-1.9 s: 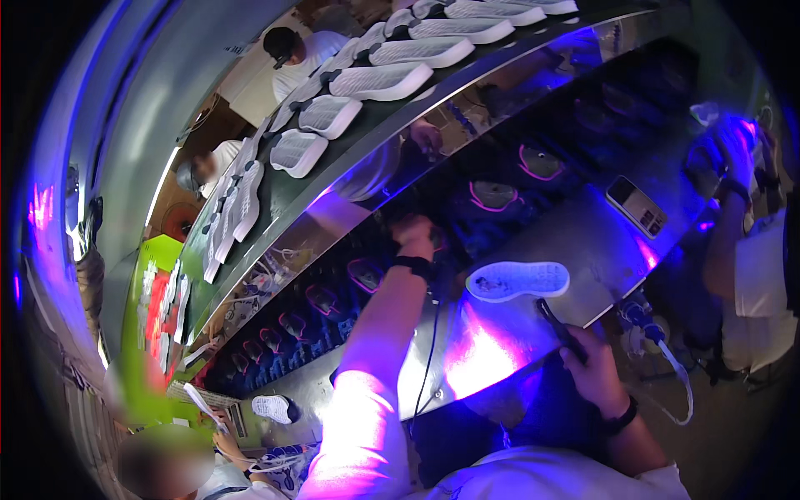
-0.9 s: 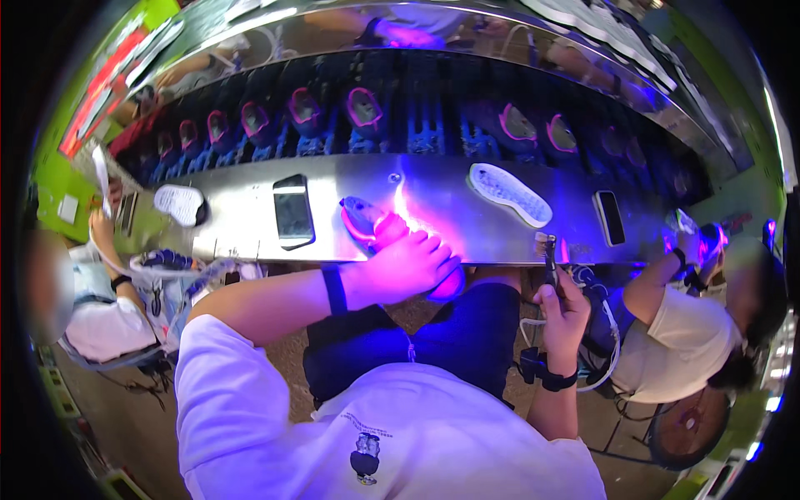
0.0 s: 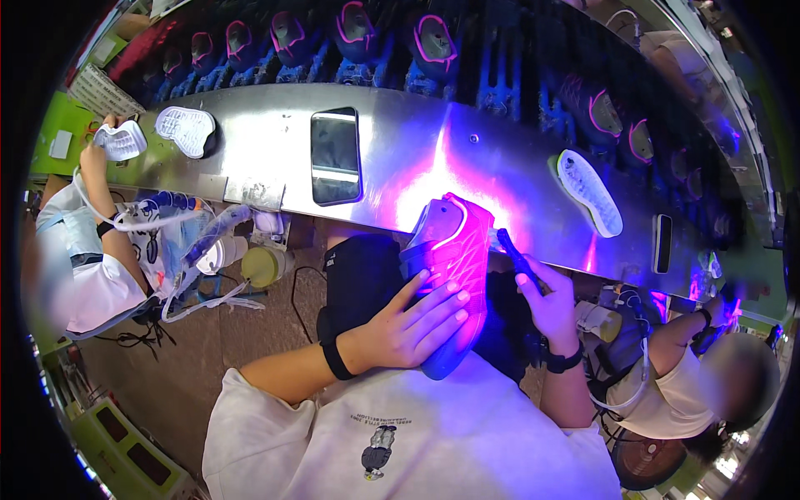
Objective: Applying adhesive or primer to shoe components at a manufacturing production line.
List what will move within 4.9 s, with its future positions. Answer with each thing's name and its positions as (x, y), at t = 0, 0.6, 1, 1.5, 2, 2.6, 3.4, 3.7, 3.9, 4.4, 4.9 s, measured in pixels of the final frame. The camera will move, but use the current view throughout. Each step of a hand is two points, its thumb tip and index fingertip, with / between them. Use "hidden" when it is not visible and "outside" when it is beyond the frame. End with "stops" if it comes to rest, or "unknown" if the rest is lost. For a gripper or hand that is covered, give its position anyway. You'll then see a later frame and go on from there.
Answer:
black-handled glue brush: (516, 257) (514, 321) (524, 315) (539, 333) (561, 346) (615, 295) (610, 252) (611, 275) (606, 282) (572, 311) (582, 310)
dark shoe upper with pink trim: (452, 275) (457, 279) (468, 279) (488, 285) (525, 280) (556, 231) (540, 268) (541, 289) (543, 297) (542, 299) (541, 286)
left hand: (441, 333)/(459, 312) (451, 337)/(465, 318) (462, 337)/(486, 306) (490, 329)/(519, 288) (542, 309)/(555, 259) (577, 268)/(581, 193) (499, 323)/(533, 223) (501, 346)/(537, 244) (516, 354)/(541, 249) (547, 313)/(538, 271) (545, 293)/(522, 242)
right hand: (517, 276)/(520, 255) (513, 335)/(513, 311) (527, 334)/(525, 311) (535, 350)/(532, 326) (548, 366)/(550, 342) (606, 313)/(620, 287) (606, 283)/(612, 251) (608, 304)/(618, 270) (606, 315)/(612, 285) (571, 330)/(575, 306) (583, 329)/(583, 303)

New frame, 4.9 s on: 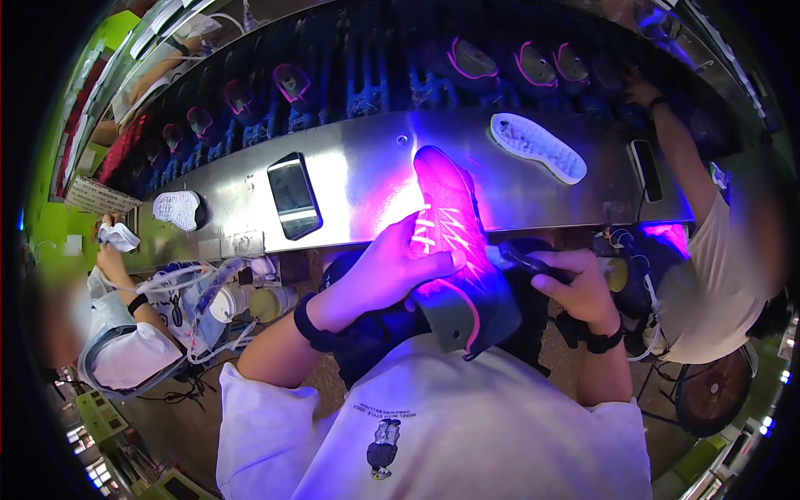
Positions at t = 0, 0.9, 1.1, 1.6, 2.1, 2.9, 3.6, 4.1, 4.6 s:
black-handled glue brush: (528, 262) (541, 272) (532, 256) (520, 238) (517, 180) (553, 169) (560, 170) (560, 169) (568, 170)
dark shoe upper with pink trim: (458, 252) (429, 278) (429, 262) (435, 248) (447, 241) (329, 74) (372, 56) stops
dark shoe upper with pink trim: (471, 60) (471, 60) (471, 60) (471, 60) (471, 60) (471, 60) (444, 17) (490, 31) (542, 121)
left hand: (455, 258)/(440, 217) (382, 250)/(423, 262) (383, 253)/(431, 284) (404, 247)/(458, 276) (425, 260)/(452, 201) (335, 55)/(315, 48) (425, 37)/(425, 20) (477, 39)/(455, 12) (462, 132)/(454, 84)
right hand: (534, 281)/(528, 255) (549, 293)/(541, 261) (541, 275)/(529, 243) (514, 256)/(510, 224) (515, 202)/(522, 176) (551, 197)/(559, 171) (557, 198)/(565, 173) (555, 198)/(563, 174) (562, 194)/(567, 172)

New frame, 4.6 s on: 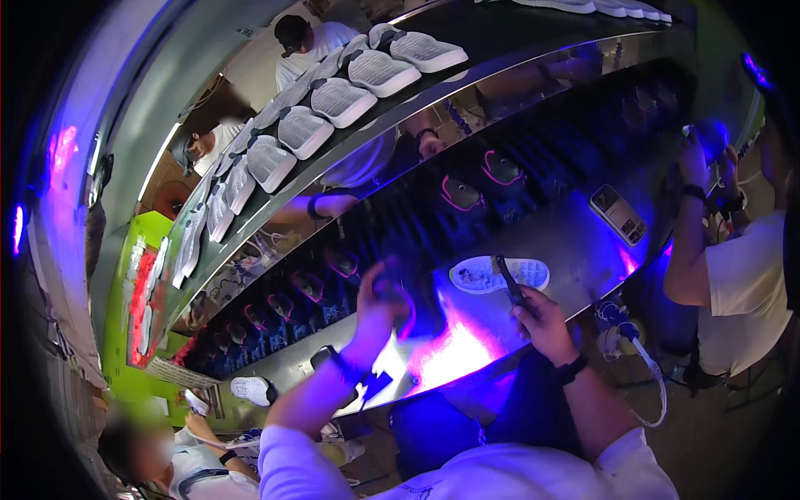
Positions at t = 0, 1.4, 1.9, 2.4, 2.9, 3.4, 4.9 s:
black-handled glue brush: (512, 286) (477, 356) (487, 372) (499, 383) (519, 397) (540, 404) (476, 334)
dark shoe upper with pink trim: (410, 297) (437, 408) (443, 407) (439, 408) (430, 412) (437, 404) (422, 379)
left hand: (407, 309)/(392, 270) (453, 446)/(447, 426) (453, 447)/(455, 429) (460, 444)/(457, 425) (469, 437)/(450, 406) (485, 412)/(454, 380) (452, 417)/(414, 351)
right hand: (515, 311)/(514, 288) (485, 367)/(483, 352) (498, 384)/(494, 366) (512, 398)/(509, 383) (525, 413)/(519, 395) (543, 425)/(538, 407) (492, 353)/(482, 329)

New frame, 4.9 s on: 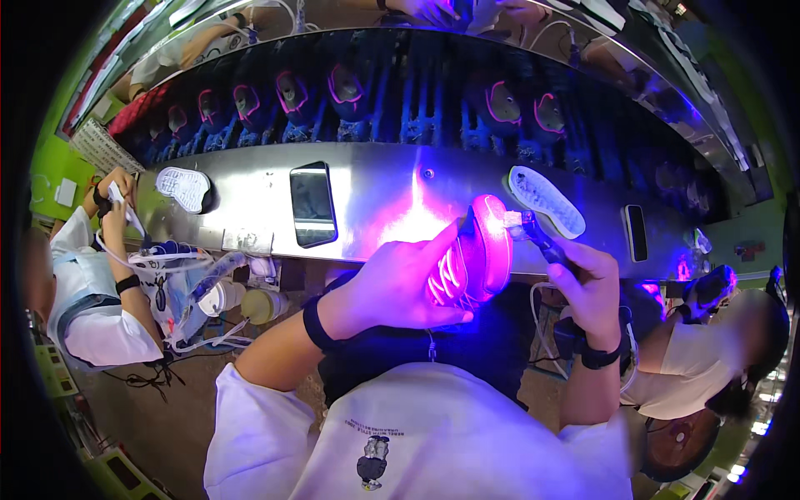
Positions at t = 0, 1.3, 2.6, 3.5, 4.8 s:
black-handled glue brush: (541, 240) (538, 286) (551, 315) (578, 296) (562, 253)
dark shoe upper with pink trim: (472, 256) (478, 282) (482, 278) (480, 262) (481, 272)
left hand: (462, 318)/(466, 219) (494, 277)/(489, 256) (504, 265)/(492, 239) (478, 224)/(474, 225) (448, 267)/(494, 291)
right hand: (547, 268)/(548, 239) (543, 300)/(541, 278) (563, 333)/(558, 312) (582, 313)/(581, 293) (571, 269)/(569, 241)

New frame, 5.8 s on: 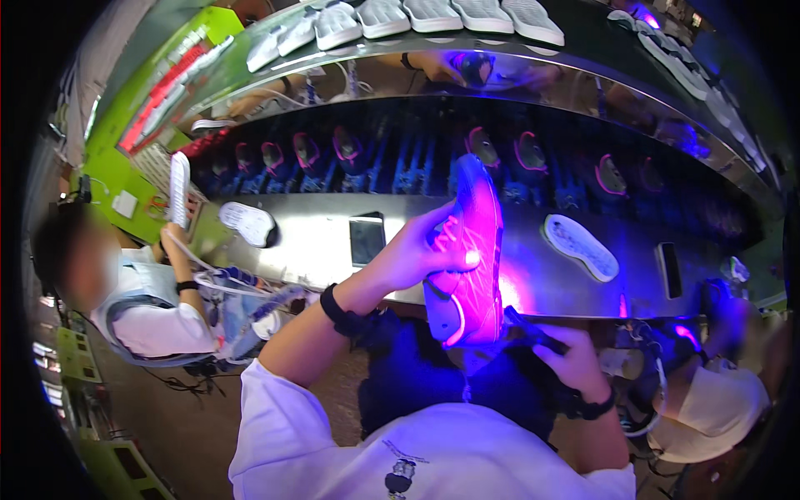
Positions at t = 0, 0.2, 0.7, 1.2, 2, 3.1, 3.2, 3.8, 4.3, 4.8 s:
black-handled glue brush: (530, 329) (577, 275) (584, 264) (575, 257) (588, 269) (573, 307) (555, 303) (540, 326) (546, 335) (548, 351)
dark shoe upper with pink trim: (470, 256) (444, 204) (388, 150) (441, 141) stops
dark shoe upper with pink trim: (481, 147) (481, 147) (481, 147) (438, 138) (535, 176) (497, 326) (493, 331) (495, 336) stops
left hand: (473, 262)/(474, 210) (448, 183)/(440, 173) (394, 106)/(384, 97) (432, 125)/(431, 119) (512, 158)/(501, 140) (517, 357)/(503, 308) (507, 373)/(498, 330) (492, 376)/(504, 356) (493, 377)/(507, 359) (500, 375)/(513, 356)
right hand: (535, 348)/(535, 328) (565, 311)/(568, 290) (577, 294)/(583, 271) (568, 286)/(574, 265) (575, 290)/(584, 271) (575, 322)/(578, 307) (561, 317)/(564, 303) (544, 344)/(546, 330) (551, 347)/(554, 332) (553, 366)/(552, 354)

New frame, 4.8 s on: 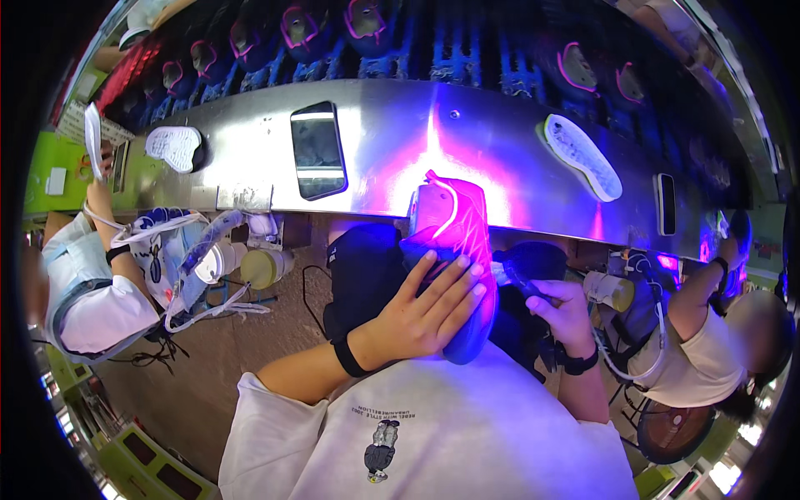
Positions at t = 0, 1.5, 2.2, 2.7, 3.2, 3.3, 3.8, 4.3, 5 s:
black-handled glue brush: (520, 280) (612, 260) (601, 183) (605, 229) (577, 261) (583, 271) (595, 293) (609, 296) (612, 238)
dark shoe upper with pink trim: (455, 260) (535, 198) (519, 196) (540, 246) (535, 249) (533, 247) (529, 236) (511, 256) (518, 238)
left hand: (458, 314)/(476, 290) (560, 236)/(555, 151) (501, 265)/(504, 151) (538, 304)/(545, 203) (541, 236)/(526, 214) (541, 230)/(519, 209) (538, 215)/(520, 201) (493, 213)/(499, 228) (480, 231)/(530, 262)
right hand: (526, 299)/(525, 283) (609, 285)/(620, 261) (607, 216)/(608, 191) (614, 260)/(613, 235) (582, 282)/(582, 261) (587, 291)/(585, 271) (601, 312)/(597, 293) (608, 315)/(614, 296) (618, 261)/(623, 233)

